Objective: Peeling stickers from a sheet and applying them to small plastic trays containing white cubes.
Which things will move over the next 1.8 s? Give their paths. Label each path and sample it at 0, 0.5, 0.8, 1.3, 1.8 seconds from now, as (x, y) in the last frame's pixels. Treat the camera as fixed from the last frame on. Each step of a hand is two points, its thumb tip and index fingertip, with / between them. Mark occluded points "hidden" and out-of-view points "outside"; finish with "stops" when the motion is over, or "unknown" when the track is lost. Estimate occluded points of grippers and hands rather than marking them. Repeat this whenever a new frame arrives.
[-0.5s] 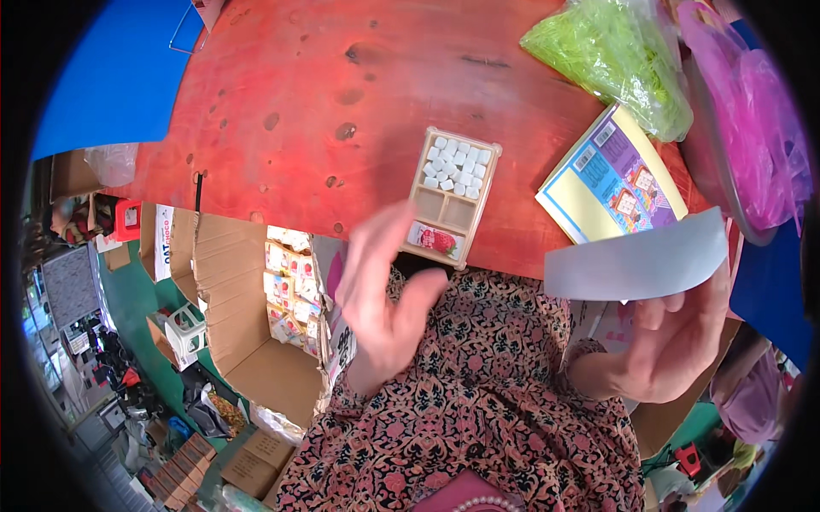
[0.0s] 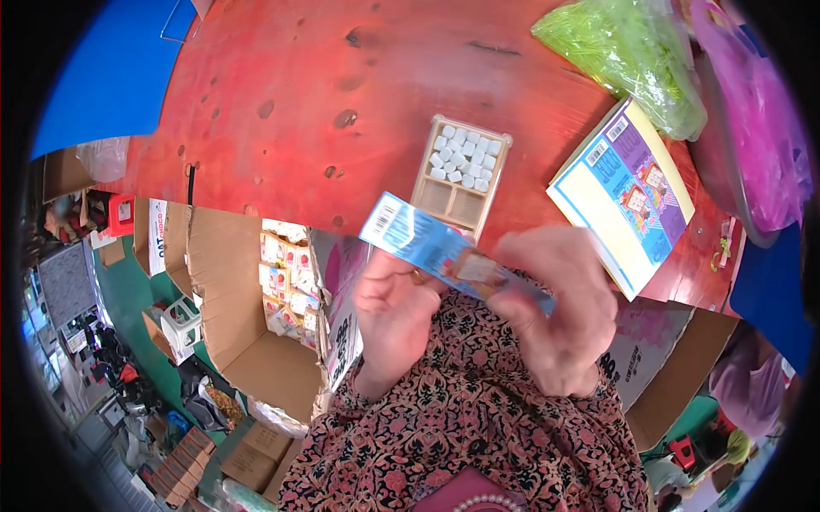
blue printed sticker strip: (455, 259) (425, 223) (434, 203) (443, 200) (409, 244)
small plastic tray of white cubes: (459, 184) (459, 184) (459, 184) (459, 184) (422, 221)
left hand: (429, 292)/(418, 233) (390, 223)/(374, 200) (399, 198)/(385, 181) (415, 197)/(402, 191) (386, 248)/(364, 235)
right hand: (486, 306)/(506, 248) (490, 251)/(507, 216) (495, 223)/(512, 201) (494, 220)/(512, 200) (467, 242)/(480, 219)

